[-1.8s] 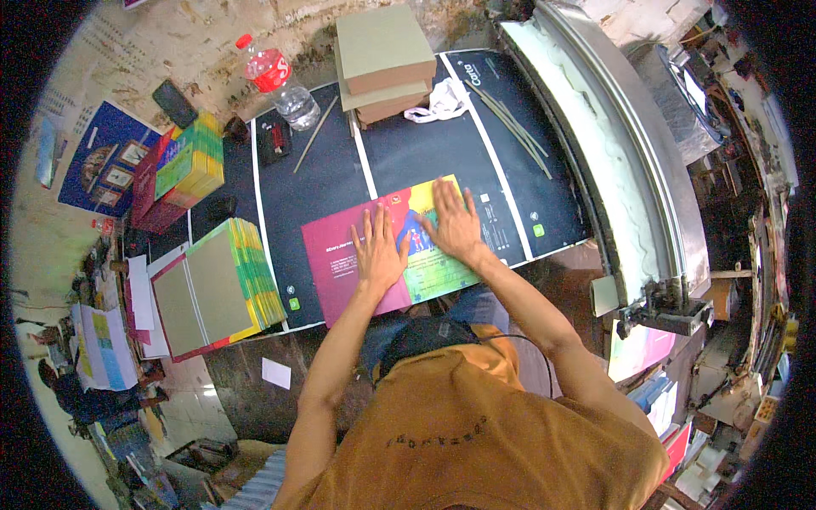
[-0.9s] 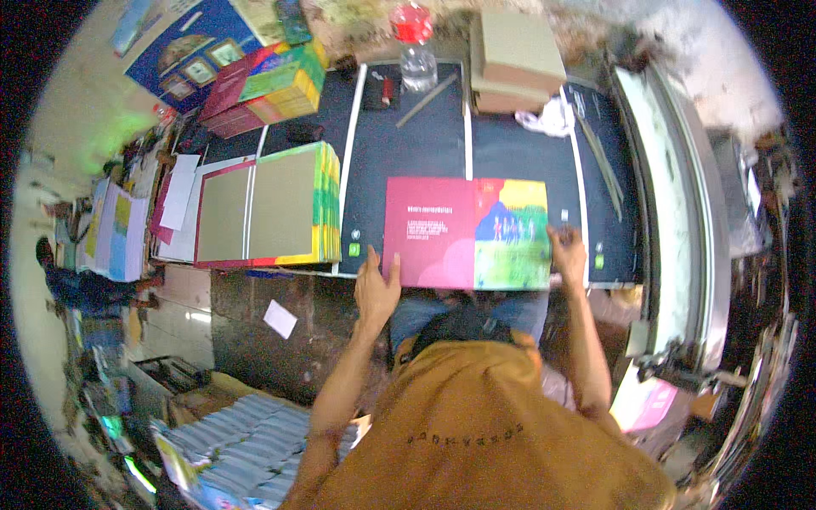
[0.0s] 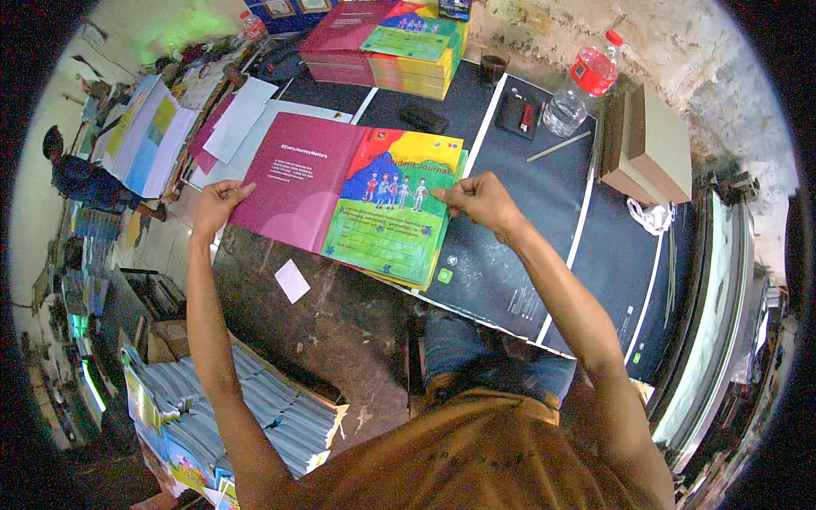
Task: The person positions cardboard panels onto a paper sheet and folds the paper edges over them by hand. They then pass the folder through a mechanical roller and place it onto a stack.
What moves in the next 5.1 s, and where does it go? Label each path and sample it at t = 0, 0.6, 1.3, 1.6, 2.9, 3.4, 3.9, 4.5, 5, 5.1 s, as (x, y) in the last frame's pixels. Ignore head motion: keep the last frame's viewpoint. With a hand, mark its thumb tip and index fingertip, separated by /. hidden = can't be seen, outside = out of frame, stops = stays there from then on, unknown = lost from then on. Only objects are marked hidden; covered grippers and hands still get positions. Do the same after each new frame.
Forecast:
colorful hardcover folder: (342, 198) (348, 182) stops
printed paper cover sheet: hidden hidden (608, 485) (601, 488) (704, 468) (736, 364) (734, 362) (736, 351) (711, 335) (707, 317)
left hand: (249, 187)/(244, 189) (245, 204)/(243, 186) (576, 120)/(562, 110) (614, 164)/(614, 154) (607, 150)/(619, 121) (679, 268)/(689, 254) (716, 327)/(709, 323) (720, 322)/(712, 327) (705, 292)/(694, 297) (695, 248)/(688, 242)
right hand: (436, 193)/(454, 210) (499, 157)/(503, 148) (574, 467)/(597, 472) (598, 479)/(598, 477) (708, 479)/(713, 477) (733, 339)/(737, 341) (723, 344)/(733, 328) (738, 302)/(742, 277) (728, 241)/(728, 230) (735, 240)/(736, 231)

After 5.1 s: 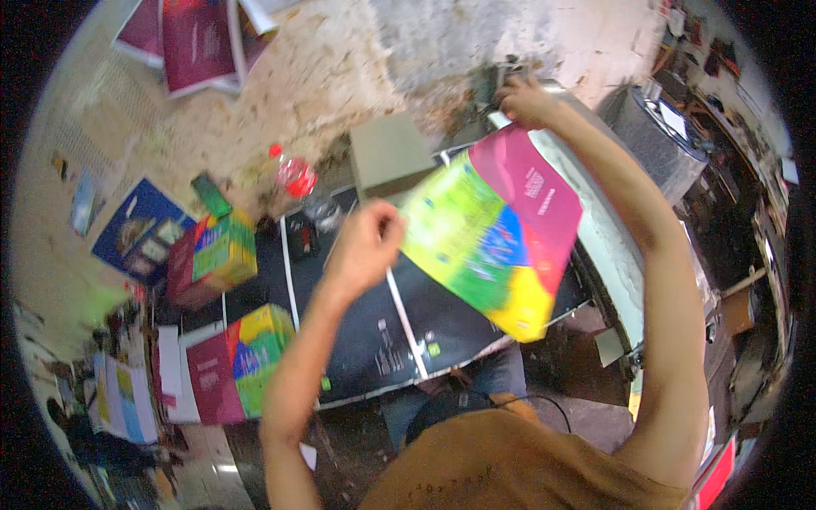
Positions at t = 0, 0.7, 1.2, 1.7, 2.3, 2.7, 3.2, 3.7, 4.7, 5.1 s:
printed paper cover sheet: (497, 229) (425, 305) stops
grey cardboard panel: (389, 150) (389, 150) (390, 164) (385, 311) (390, 319) stops
left hand: (394, 222)/(389, 225) (373, 270)/(357, 248) (362, 208)/(362, 202) (365, 344)/(360, 335) (368, 344)/(362, 339) (365, 346)/(359, 340) (364, 346)/(357, 341) (397, 320)/(380, 302) (410, 325)/(398, 302) (391, 299)/(379, 285)
right hand: (513, 124)/(506, 118) (520, 324)/(512, 310) (479, 244)/(488, 194) (421, 313)/(431, 297) (422, 318)/(433, 305) (418, 321)/(428, 300) (417, 323)/(426, 301) (449, 314)/(450, 287) (468, 319)/(465, 288) (468, 316)/(467, 283)

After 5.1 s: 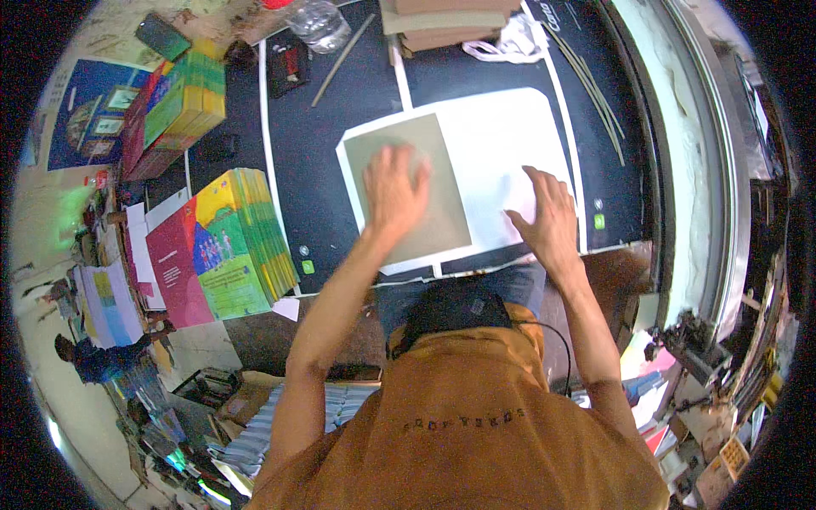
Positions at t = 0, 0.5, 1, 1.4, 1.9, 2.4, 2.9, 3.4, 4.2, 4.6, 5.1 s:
thin cardboard spine strip: (340, 60) (313, 175) (470, 181) (456, 177) (453, 174) (405, 108) (359, 54) (414, 215) (454, 168) stops
left hand: (414, 158)/(400, 136) (308, 184)/(312, 171) (403, 137)/(393, 107) (459, 185)/(450, 144) (463, 187)/(449, 143) (414, 138)/(396, 113) (354, 89)/(350, 88) (369, 175)/(373, 158) (460, 176)/(448, 137) stops
right hand: (516, 210)/(529, 169) (424, 191)/(427, 151) (496, 223)/(485, 244) (476, 229)/(462, 250) (470, 233)/(457, 254) (536, 235)/(521, 236) (587, 113)/(602, 121) (474, 271)/(471, 263) (464, 219)/(459, 241) (464, 216)/(458, 239) (471, 229)/(462, 250)

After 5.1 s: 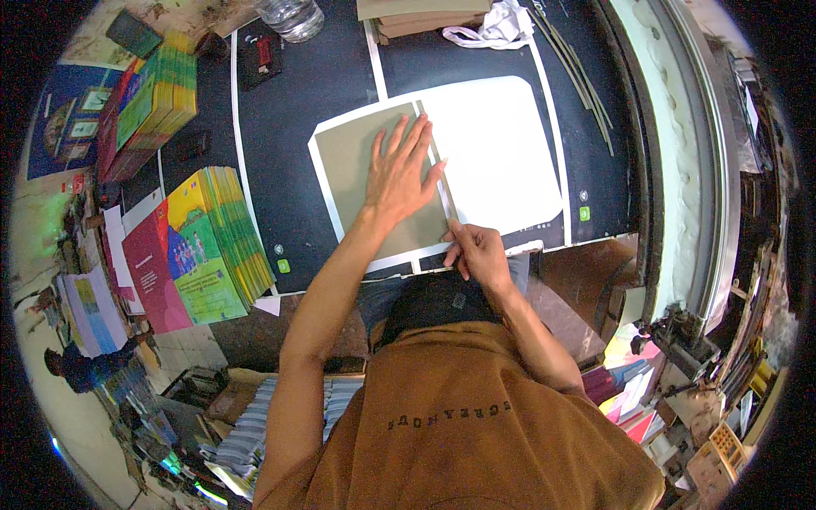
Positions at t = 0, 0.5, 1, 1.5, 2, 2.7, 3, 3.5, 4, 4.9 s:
right hand: (454, 221)/(445, 243) (483, 265)/(477, 279) (464, 269)/(466, 258) (458, 267)/(460, 253) (470, 265)/(471, 255) (460, 260)/(464, 247) (453, 258)/(459, 246) (452, 259)/(458, 246) (510, 272)/(511, 267) (602, 145)/(593, 141)

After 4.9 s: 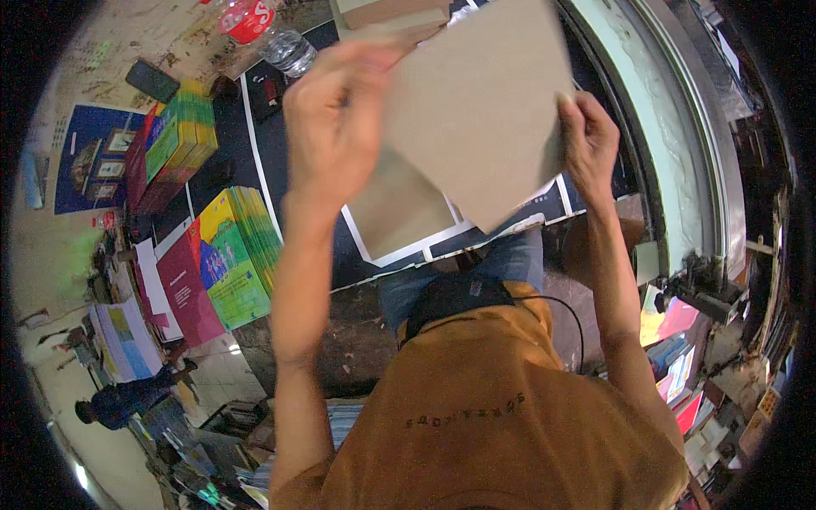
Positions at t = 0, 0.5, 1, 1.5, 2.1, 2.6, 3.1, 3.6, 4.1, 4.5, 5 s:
printed paper cover sheet: (440, 235) (440, 235) (440, 235) (440, 235) (425, 154) (436, 150) (467, 148) (424, 153) (419, 146) (423, 143) (436, 151)
grey cardboard panel: (398, 210) (398, 210) (398, 210) (398, 210) (376, 175) (384, 167) (416, 161) (379, 168) (374, 163) (380, 157) (393, 164)
thin cardboard spine strip: (455, 210) (455, 210) (455, 210) (455, 210) (425, 153) (434, 148) (465, 146) (424, 150) (420, 144) (424, 139) (438, 147)
grey cardboard panel: (478, 112) (475, 141) (473, 146) stops
left hand: (401, 62)/(409, 54) (461, 193)/(432, 148) (461, 195)/(437, 151) (461, 195)/(438, 153) (462, 197)/(440, 153) (460, 197)/(438, 152) (458, 196)/(437, 153) (447, 192)/(419, 141) (458, 200)/(426, 144) (448, 185)/(414, 131) (443, 188)/(415, 131)
right hand: (556, 101)/(552, 102) (517, 126)/(528, 122) (515, 134)/(526, 129) (515, 137)/(527, 131) (456, 150)/(468, 114) (455, 150)/(465, 115) (454, 153)/(466, 116) (455, 172)/(451, 109) (483, 184)/(426, 117) stops

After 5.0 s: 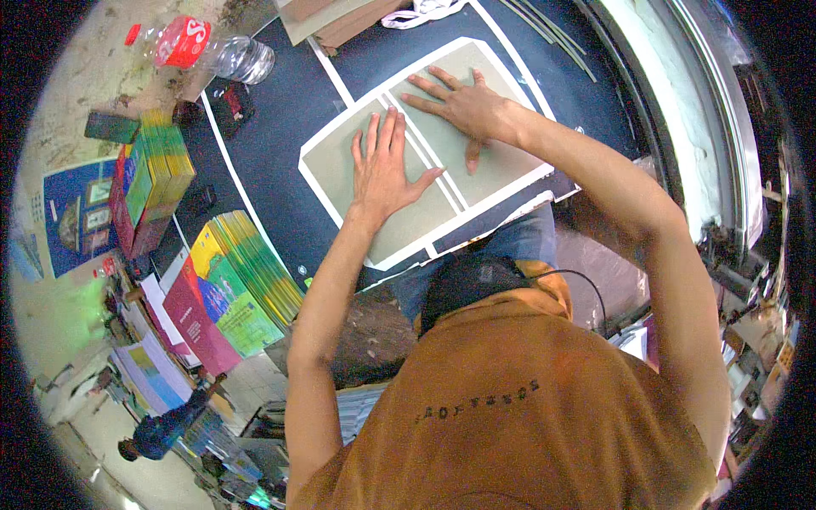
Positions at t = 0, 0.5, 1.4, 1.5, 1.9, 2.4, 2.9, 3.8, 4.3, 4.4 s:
left hand: (439, 171)/(397, 114) (456, 191)/(413, 135) (454, 194)/(411, 137) (454, 194)/(411, 137) (397, 114)/(386, 91) (407, 106)/(394, 71) (377, 131)/(365, 104) (371, 120)/(333, 110) (358, 156)/(310, 141) (357, 154)/(308, 144)
right hand: (480, 162)/(404, 98) (485, 190)/(425, 112) (483, 193)/(420, 117) (482, 193)/(420, 117) (462, 150)/(420, 102) (448, 84)/(432, 63) (445, 90)/(439, 60) (437, 84)/(450, 49) (423, 84)/(447, 41) (400, 86)/(435, 42)

